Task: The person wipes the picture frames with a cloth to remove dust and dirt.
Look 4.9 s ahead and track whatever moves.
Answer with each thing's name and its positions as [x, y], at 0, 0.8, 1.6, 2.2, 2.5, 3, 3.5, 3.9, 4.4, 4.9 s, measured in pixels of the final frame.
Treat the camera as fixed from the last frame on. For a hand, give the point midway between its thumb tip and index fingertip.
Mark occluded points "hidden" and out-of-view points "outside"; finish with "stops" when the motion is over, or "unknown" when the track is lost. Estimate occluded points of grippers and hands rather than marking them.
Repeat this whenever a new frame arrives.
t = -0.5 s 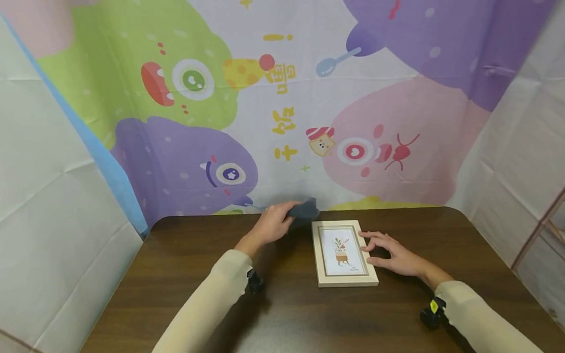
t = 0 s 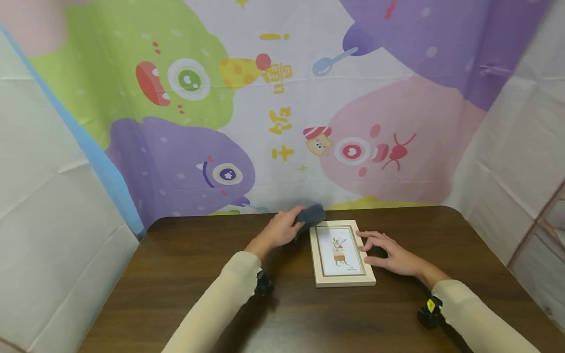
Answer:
dark gray cleaning cloth: [306, 218] [315, 216] [332, 214] [344, 216] [350, 218] [351, 219] [345, 219] [334, 219] [323, 218] [331, 219]
left hand: [303, 213] [309, 213] [324, 210] [336, 209] [342, 210] [343, 214] [337, 216] [327, 217] [317, 217] [324, 217]

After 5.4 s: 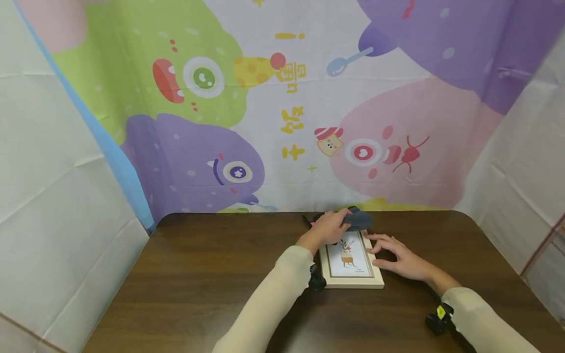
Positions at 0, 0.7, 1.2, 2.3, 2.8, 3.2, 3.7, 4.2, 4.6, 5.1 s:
dark gray cleaning cloth: [353, 220] [365, 221] [355, 219] [336, 210] [336, 215] [335, 215] [340, 213] [347, 214] [355, 215] [358, 216]
left hand: [346, 217] [356, 218] [348, 216] [330, 205] [326, 210] [322, 209] [326, 205] [334, 205] [341, 208] [344, 209]

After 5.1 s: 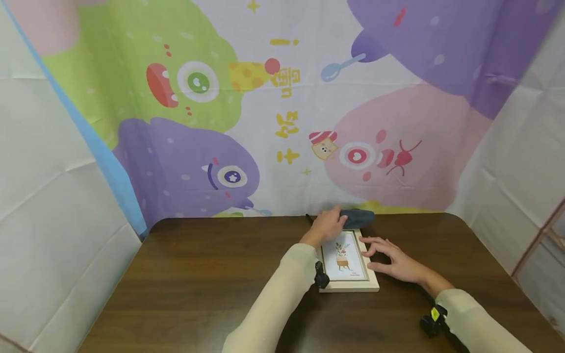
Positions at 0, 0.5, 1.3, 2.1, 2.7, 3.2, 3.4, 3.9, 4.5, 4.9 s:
dark gray cleaning cloth: [353, 219] [361, 219] [363, 221] [340, 219] [332, 217] [343, 219] [348, 220] [359, 220] [359, 221] [353, 222]
left hand: [339, 212] [347, 211] [348, 213] [328, 210] [319, 209] [331, 211] [335, 213] [345, 213] [346, 214] [341, 214]

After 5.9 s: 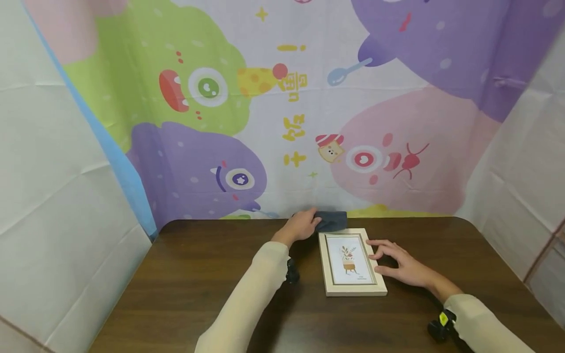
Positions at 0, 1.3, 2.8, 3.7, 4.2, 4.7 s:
dark gray cleaning cloth: [327, 221] [318, 214] [329, 250] [361, 298] [374, 329] [365, 332]
left hand: [316, 213] [308, 206] [318, 233] [345, 280] [356, 313] [358, 339]

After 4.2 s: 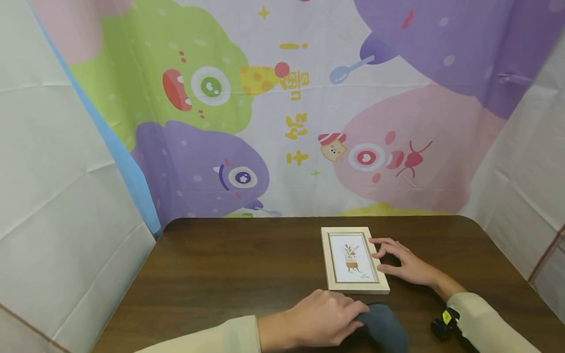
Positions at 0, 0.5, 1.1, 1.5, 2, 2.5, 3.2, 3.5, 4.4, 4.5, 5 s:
dark gray cleaning cloth: [375, 327] [366, 330] [363, 329] stops
left hand: [358, 310] [360, 336] [363, 338] [358, 352] [360, 340] [354, 313] [330, 262] [329, 260] [329, 261] stops

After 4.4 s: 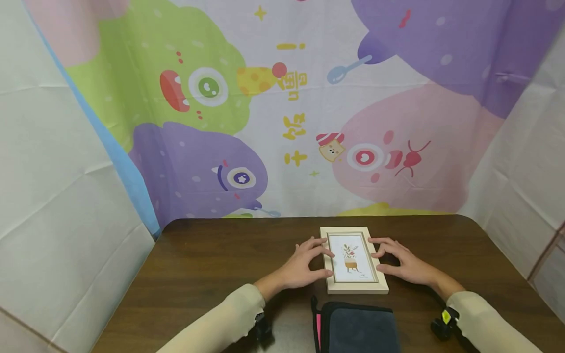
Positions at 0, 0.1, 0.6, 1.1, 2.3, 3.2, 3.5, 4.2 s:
right hand: [370, 261] [370, 261] [369, 261] [370, 261] [363, 252] [358, 289] [350, 313] [336, 347]

